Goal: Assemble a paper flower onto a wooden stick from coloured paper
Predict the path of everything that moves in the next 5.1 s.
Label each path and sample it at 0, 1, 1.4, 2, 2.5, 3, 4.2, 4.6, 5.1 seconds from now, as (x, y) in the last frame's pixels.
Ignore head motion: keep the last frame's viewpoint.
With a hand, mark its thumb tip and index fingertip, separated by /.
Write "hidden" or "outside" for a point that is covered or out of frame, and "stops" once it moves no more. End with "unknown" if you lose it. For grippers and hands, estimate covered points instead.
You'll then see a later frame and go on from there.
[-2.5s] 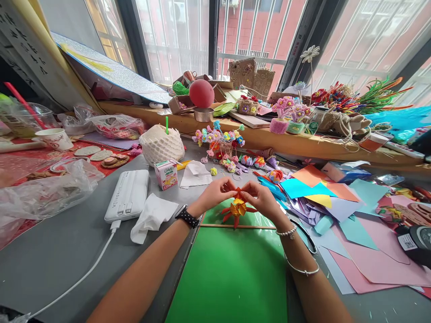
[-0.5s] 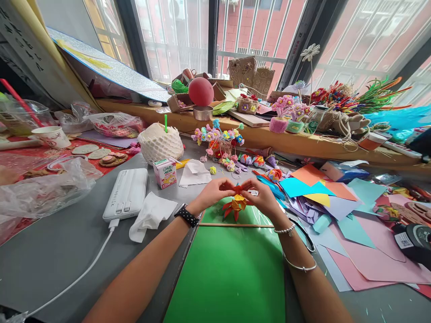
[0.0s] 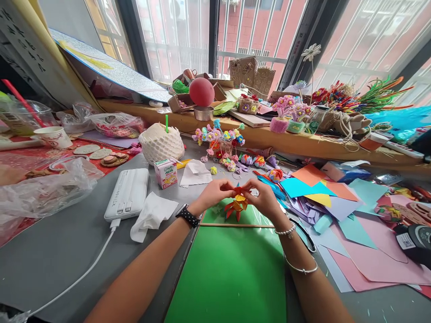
orange and yellow paper flower: (238, 204) (239, 198) (244, 192) (246, 192) (245, 194) (243, 194) (241, 192) (242, 185) (240, 185)
left hand: (239, 194)/(235, 193) (239, 191)/(236, 190) (240, 186)/(241, 182) (243, 196)/(247, 188) (242, 196)/(246, 190) (243, 196)/(246, 191) (244, 196)/(244, 189) (242, 190)/(237, 176) (238, 188)/(236, 177)
right hand: (242, 192)/(241, 192) (244, 188)/(238, 188) (253, 181)/(248, 179) (253, 184)/(247, 181) (249, 186)/(246, 185) (250, 187)/(245, 185) (250, 190)/(244, 189) (254, 186)/(245, 178) (257, 190)/(246, 181)

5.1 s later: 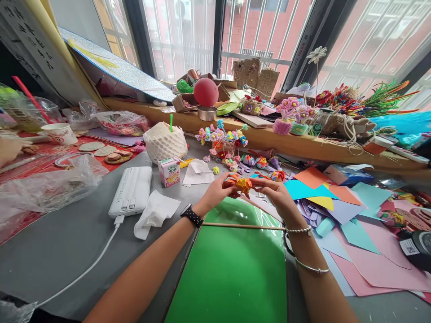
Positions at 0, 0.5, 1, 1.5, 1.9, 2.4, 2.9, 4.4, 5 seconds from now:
orange and yellow paper flower: (243, 185) (242, 185) (241, 185) (243, 187) (239, 182) (230, 187) (229, 187) (235, 193) (235, 193)
wooden stick: (242, 226) (242, 226) (242, 226) (242, 226) (242, 226) (242, 226) (240, 227) (253, 198) (253, 198)
left hand: (241, 188)/(239, 178) (240, 188)/(239, 178) (240, 188)/(238, 179) (241, 189)/(240, 179) (236, 178)/(232, 170) (237, 196)/(233, 184) (235, 196)/(230, 180) (240, 201)/(240, 194) (240, 202)/(240, 194)
right hand: (260, 191)/(249, 181) (259, 191)/(246, 181) (257, 192)/(244, 181) (258, 187)/(248, 181) (250, 186)/(250, 188) (239, 209)/(239, 206) (236, 229)/(236, 229) (242, 197)/(242, 194) (242, 197)/(242, 193)

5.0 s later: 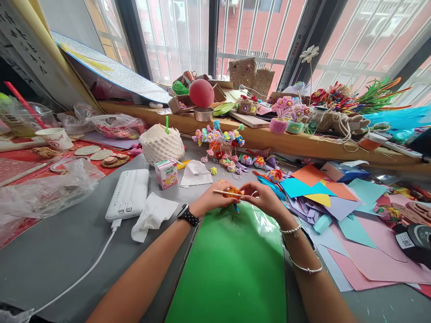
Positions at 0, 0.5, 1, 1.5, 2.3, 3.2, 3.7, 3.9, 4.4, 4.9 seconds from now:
wooden stick: (250, 197) (249, 197) (249, 196) (246, 195) (254, 199) (261, 196) (257, 189) (249, 195) stops
right hand: (239, 197)/(239, 193) (239, 198)/(239, 193) (240, 194)/(242, 196) (238, 196)/(237, 198) (247, 198)/(247, 202) (253, 196)/(253, 200) (251, 189)/(251, 190) (240, 195)/(240, 194) (240, 197)/(240, 192) (239, 199)/(240, 198)

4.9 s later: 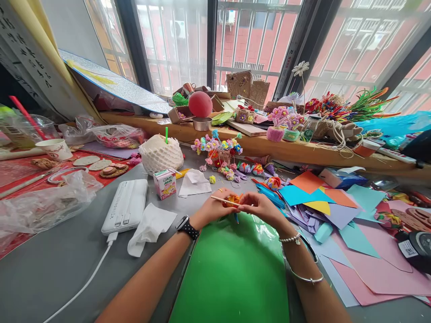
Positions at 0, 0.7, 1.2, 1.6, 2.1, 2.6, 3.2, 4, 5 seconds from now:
orange and yellow paper flower: (232, 201) (233, 202) (232, 205) (229, 204) (231, 200) (234, 197) (239, 194) (230, 198) (230, 200)
left hand: (238, 211)/(239, 200) (233, 194)/(232, 192) (235, 201)/(234, 204) (233, 201)/(233, 204) (232, 200)/(233, 202) (233, 202)/(238, 202) (234, 194)/(235, 195) (230, 191)/(233, 197) (233, 191)/(238, 199)
right hand: (238, 208)/(239, 207) (239, 202)/(240, 204) (237, 203)/(237, 205) (234, 203)/(234, 205) (235, 201)/(235, 204) (236, 201)/(241, 204) (239, 199)/(249, 208) (236, 204)/(245, 207) (234, 206)/(238, 212)

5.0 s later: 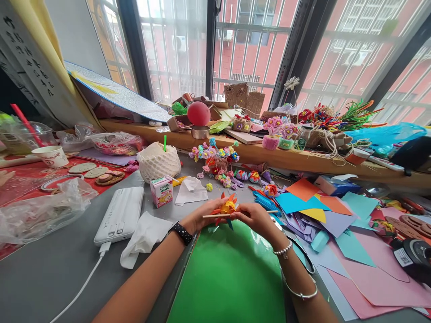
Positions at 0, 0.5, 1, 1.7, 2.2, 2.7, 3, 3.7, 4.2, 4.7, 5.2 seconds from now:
left hand: (230, 198)/(235, 207) (227, 199)/(232, 206) (225, 198)/(232, 202) (225, 198)/(232, 205) (228, 198)/(231, 205) (230, 200)/(231, 208) (230, 202)/(231, 207) (229, 203)/(231, 205) (232, 213)/(233, 211) (230, 213)/(231, 215) (229, 212)/(229, 215)

